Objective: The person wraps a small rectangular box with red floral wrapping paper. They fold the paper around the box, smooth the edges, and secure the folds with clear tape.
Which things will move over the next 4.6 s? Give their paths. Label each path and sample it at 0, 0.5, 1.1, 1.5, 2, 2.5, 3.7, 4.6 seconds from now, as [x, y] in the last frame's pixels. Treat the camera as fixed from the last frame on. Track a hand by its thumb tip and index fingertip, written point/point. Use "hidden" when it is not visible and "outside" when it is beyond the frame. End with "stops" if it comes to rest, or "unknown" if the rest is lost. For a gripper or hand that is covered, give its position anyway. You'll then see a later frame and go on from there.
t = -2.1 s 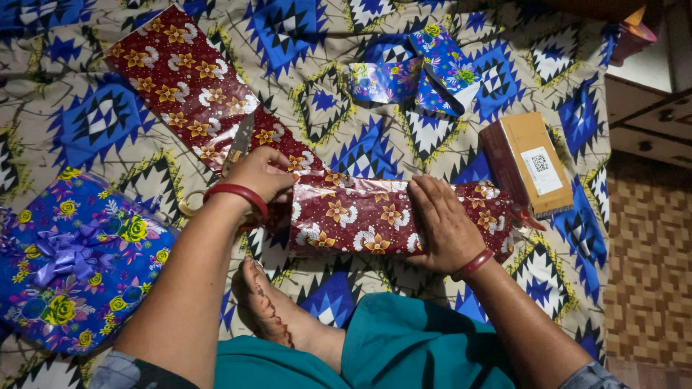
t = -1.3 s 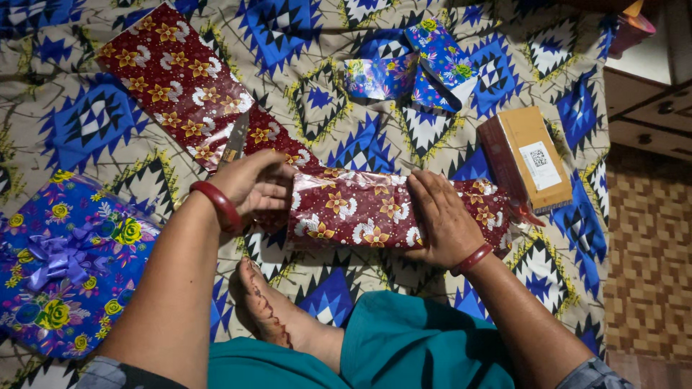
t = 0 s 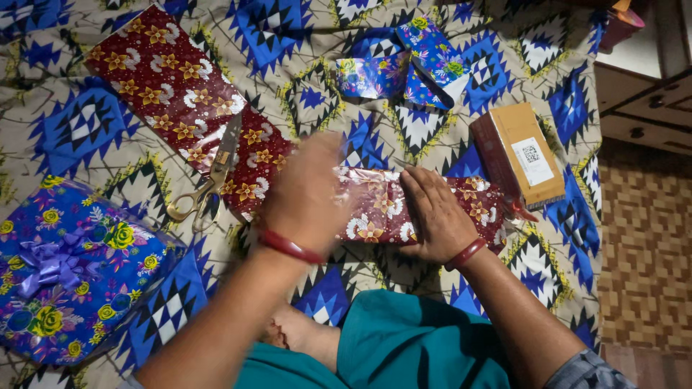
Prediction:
box wrapped in red floral paper: [389, 207] [395, 207] [396, 206] [396, 203] [396, 203] [394, 203] [441, 137] [385, 106]
left hand: [356, 191]/[339, 146] [400, 273]/[393, 200] [383, 274]/[386, 205] [385, 269]/[391, 195] [387, 265]/[392, 192] [403, 253]/[381, 182] [381, 242]/[361, 132] [358, 184]/[328, 147]
right hand: [402, 251]/[407, 171] [400, 249]/[405, 168] [381, 252]/[389, 183] [387, 250]/[403, 175] [406, 247]/[419, 164] [410, 242]/[418, 164] [416, 220]/[354, 204] [434, 230]/[492, 168]

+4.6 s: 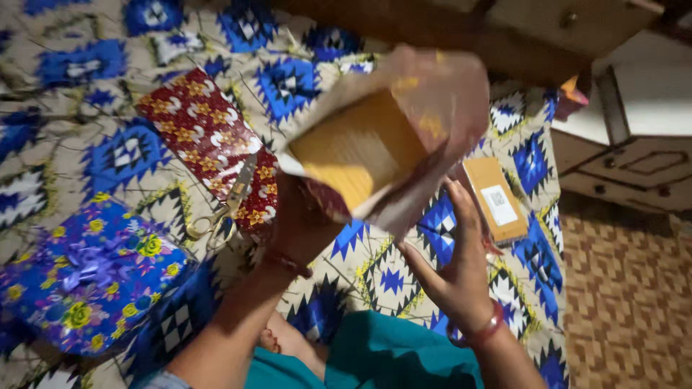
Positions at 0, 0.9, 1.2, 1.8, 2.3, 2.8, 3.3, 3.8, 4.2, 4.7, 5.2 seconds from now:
box wrapped in red floral paper: [370, 151] [391, 256] [394, 258] [401, 243] [395, 221] [403, 222] [400, 219] [400, 216] [400, 215] [397, 213] [401, 225]
left hand: [347, 217]/[321, 184] [337, 225]/[343, 210] [333, 223]/[346, 207] [345, 246]/[345, 200] [360, 266]/[349, 230] [361, 266]/[348, 206] [365, 268]/[346, 191] [373, 257]/[344, 178] [374, 259]/[345, 183] [370, 246]/[346, 180] [388, 264]/[358, 185]
right hand: [409, 254]/[452, 201] [420, 217]/[427, 189] [416, 198]/[404, 191] [436, 233]/[428, 216] [396, 276]/[396, 236] [405, 272]/[398, 241] [403, 273]/[403, 235] [404, 268]/[401, 242] [404, 253]/[401, 237] [405, 243]/[407, 224] [402, 271]/[416, 213]

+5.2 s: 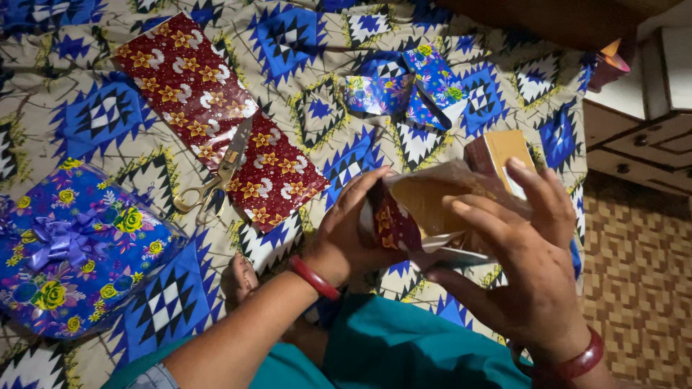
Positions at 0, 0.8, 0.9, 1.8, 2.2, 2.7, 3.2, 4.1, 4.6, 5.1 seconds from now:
box wrapped in red floral paper: [427, 214] [418, 199] [413, 189] [415, 194] [415, 196] [424, 210] [431, 209] [423, 200] [427, 202] [421, 205]
left hand: [409, 255]/[381, 166] [397, 234]/[366, 156] [389, 228]/[363, 159] [397, 228]/[361, 154] [396, 230]/[362, 155] [409, 256]/[384, 169] [413, 253]/[387, 168] [397, 244]/[363, 158] [401, 247]/[371, 170] [402, 247]/[368, 170]
right hand: [431, 271]/[458, 209] [408, 279]/[422, 275] [411, 257]/[410, 254] [420, 231]/[413, 211] [416, 230]/[415, 205] [439, 251]/[462, 207] [455, 260]/[473, 247] [454, 235]/[478, 178] [488, 295]/[554, 224] [443, 259]/[475, 244]

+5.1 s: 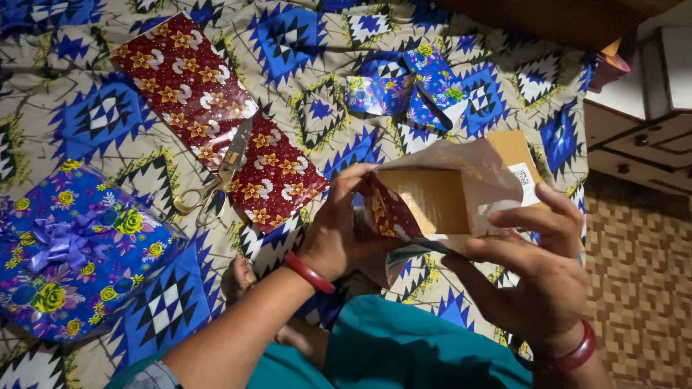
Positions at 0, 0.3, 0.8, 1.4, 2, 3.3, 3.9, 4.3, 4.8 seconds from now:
left hand: [405, 244]/[371, 168] [403, 244]/[375, 170] [403, 248]/[386, 184] [399, 246]/[385, 178] [402, 253]/[389, 189] [379, 241]/[402, 217] [397, 251]/[393, 204] [372, 242]/[394, 171] [370, 232]/[404, 182]
right hand: [446, 257]/[478, 241] [610, 235]/[611, 218] [496, 204]/[477, 195] [452, 219]/[441, 205] [437, 232]/[435, 202] [436, 233]/[445, 178] [435, 231]/[448, 190] [434, 236]/[436, 191] [436, 231]/[448, 180]

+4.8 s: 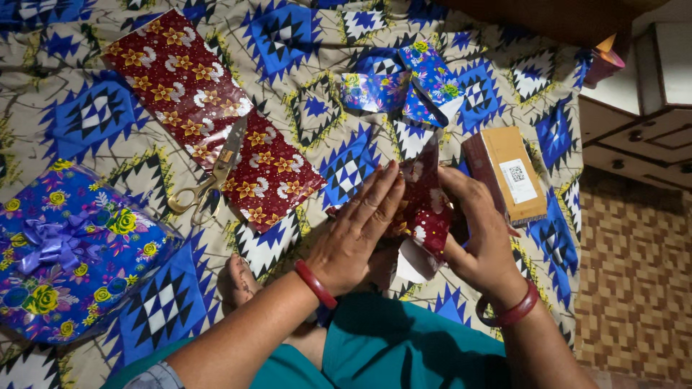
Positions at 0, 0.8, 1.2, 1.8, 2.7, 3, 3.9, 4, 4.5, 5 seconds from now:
left hand: [365, 231]/[399, 181] [382, 228]/[426, 206] [392, 235]/[422, 219] [391, 238]/[417, 225] [393, 237]/[416, 227] [384, 230]/[416, 218] [399, 253]/[405, 221] [405, 249]/[405, 217] [416, 261]/[408, 245] [412, 240]/[402, 212]
right hand: [432, 229]/[443, 177] [433, 231]/[449, 185] [479, 179]/[478, 166] [464, 161]/[461, 157] [536, 172]/[548, 169] [460, 272]/[478, 206] [435, 234]/[449, 209] [434, 230]/[454, 201] [436, 228]/[463, 204] [446, 227]/[469, 205]

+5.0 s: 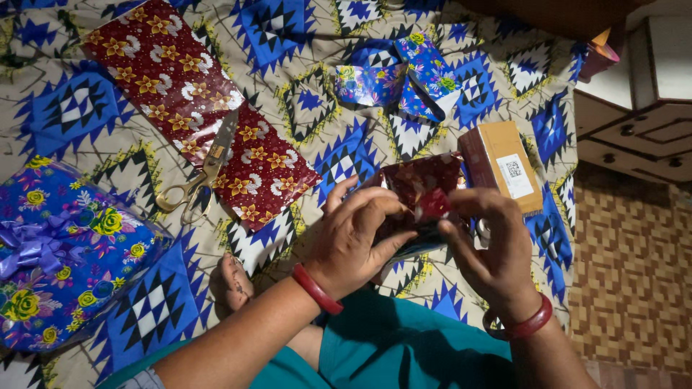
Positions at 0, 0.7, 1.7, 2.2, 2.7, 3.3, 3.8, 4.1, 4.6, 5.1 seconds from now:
box wrapped in red floral paper: [417, 199] [422, 202] [429, 207] [422, 205] [421, 206] [419, 204] [421, 201] [418, 199] stops
left hand: [410, 237]/[400, 208] [412, 236]/[406, 203] [408, 232]/[412, 205] [404, 257]/[426, 239] [403, 251]/[420, 229] [401, 240]/[387, 192] [392, 239]/[424, 216] [379, 230]/[420, 211] [394, 241]/[424, 231] [385, 236]/[429, 214]
right hand: [444, 223]/[468, 201] [426, 237]/[433, 195] [435, 213]/[471, 164] [445, 210]/[448, 187] [438, 214]/[435, 208] [421, 241]/[427, 208] [415, 242]/[430, 236] [567, 181]/[559, 190] [447, 208]/[470, 185] [441, 205]/[463, 159]

